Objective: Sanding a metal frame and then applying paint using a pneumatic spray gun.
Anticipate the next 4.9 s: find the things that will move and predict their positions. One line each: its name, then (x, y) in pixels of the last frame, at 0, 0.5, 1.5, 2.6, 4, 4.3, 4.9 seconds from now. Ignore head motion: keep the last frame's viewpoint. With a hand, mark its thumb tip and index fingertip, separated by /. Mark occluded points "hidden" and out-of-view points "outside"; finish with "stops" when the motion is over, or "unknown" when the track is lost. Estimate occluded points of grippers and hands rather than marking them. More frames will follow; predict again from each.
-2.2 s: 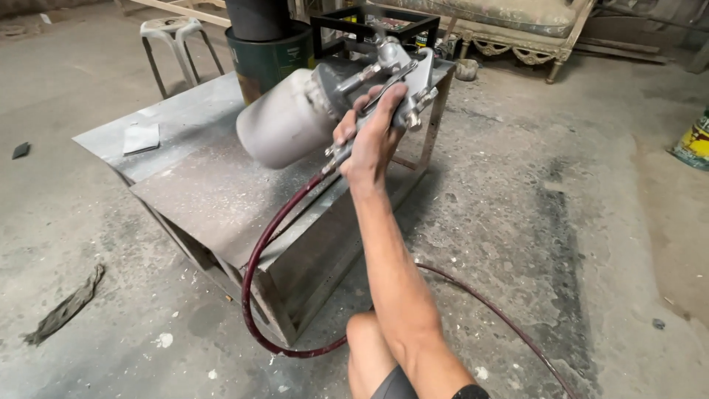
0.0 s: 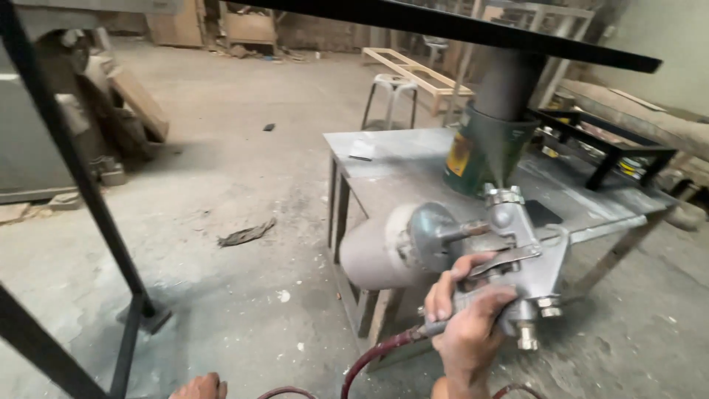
silver spray gun with paint cup and red air hose: (465, 257) (260, 244) (211, 294) (254, 202) (140, 159) (120, 188) (115, 141)
right hand: (512, 289)/(477, 255) (276, 304)/(256, 274) (246, 373)/(216, 311) (274, 227)/(267, 203) (180, 151)/(154, 163) (179, 193)/(145, 181) (122, 134)/(126, 158)

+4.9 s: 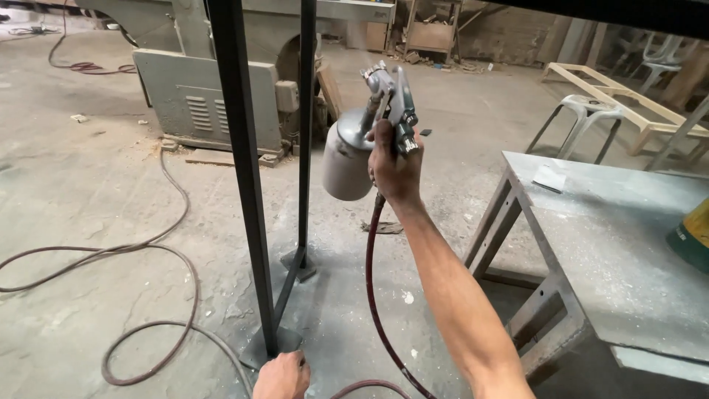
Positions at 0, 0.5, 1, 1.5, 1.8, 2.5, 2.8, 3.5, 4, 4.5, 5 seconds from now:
silver spray gun with paint cup and red air hose: (371, 127) (350, 151) (351, 152) (374, 174) (375, 255) (334, 383) (334, 377) (311, 340) (319, 338) (340, 368) (339, 342)
left hand: (303, 365)/(296, 375) (305, 363)/(299, 375) (304, 362)/(298, 374) (309, 361)/(301, 373) (348, 346)/(361, 349) outside outside/(365, 398) (253, 272)/(256, 252) (268, 287)/(274, 281) (282, 313)/(273, 302) (236, 256)/(244, 257)
right hand: (381, 123)/(370, 142) (349, 171)/(356, 159) (349, 161)/(354, 150) (385, 179)/(374, 186) (395, 239)/(372, 245) (327, 358)/(326, 378) (329, 352)/(327, 371) (317, 343)/(314, 357) (332, 336)/(324, 331) (335, 353)/(340, 373) (335, 325)/(343, 360)

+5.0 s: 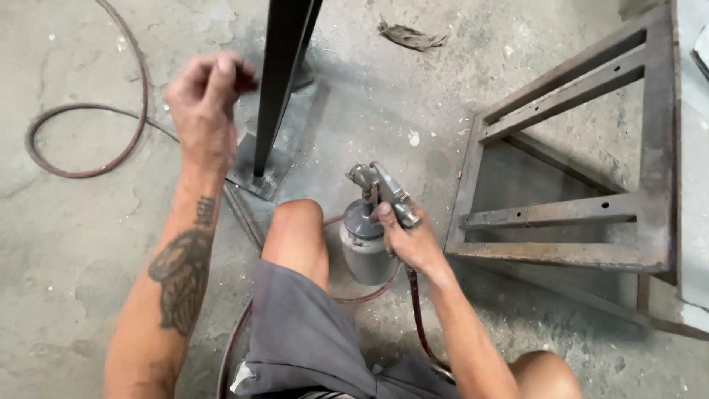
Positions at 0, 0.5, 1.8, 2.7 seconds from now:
silver spray gun with paint cup and red air hose: (374, 216) (386, 200) (404, 221) (397, 166)
left hand: (227, 59)/(238, 60) (407, 255)/(407, 261) (438, 318)/(440, 299) (379, 364)/(378, 350)
right hand: (375, 197)/(373, 234) (401, 187)/(386, 213) (416, 210)/(397, 212) (401, 145)/(393, 157)

